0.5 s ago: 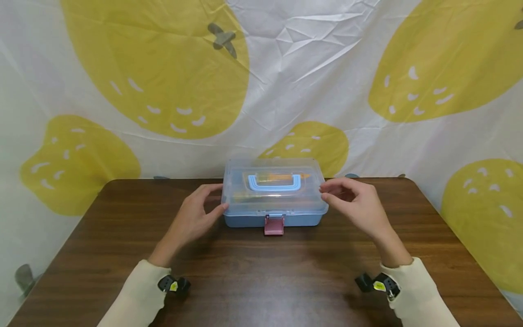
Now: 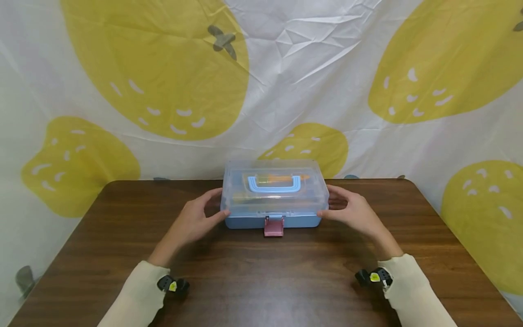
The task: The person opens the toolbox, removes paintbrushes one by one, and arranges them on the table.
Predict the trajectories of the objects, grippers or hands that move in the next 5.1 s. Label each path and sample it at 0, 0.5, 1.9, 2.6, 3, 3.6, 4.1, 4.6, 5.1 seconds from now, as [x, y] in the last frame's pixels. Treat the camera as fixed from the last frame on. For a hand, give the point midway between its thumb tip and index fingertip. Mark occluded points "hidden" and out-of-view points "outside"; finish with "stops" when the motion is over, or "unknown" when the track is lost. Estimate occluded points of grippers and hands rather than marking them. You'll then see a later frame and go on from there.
left hand: [232, 197] [232, 199] [230, 210] [231, 210] [231, 210] [232, 207] stops

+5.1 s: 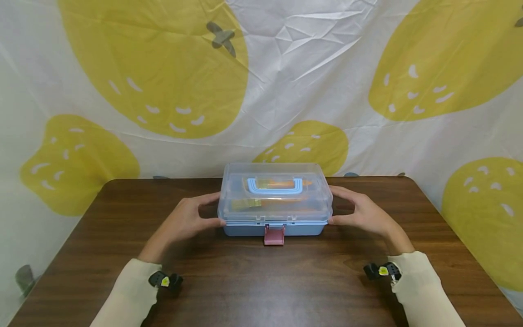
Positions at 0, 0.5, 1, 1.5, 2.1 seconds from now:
left hand: [230, 204] [229, 201] [226, 198] [226, 195] [225, 193]

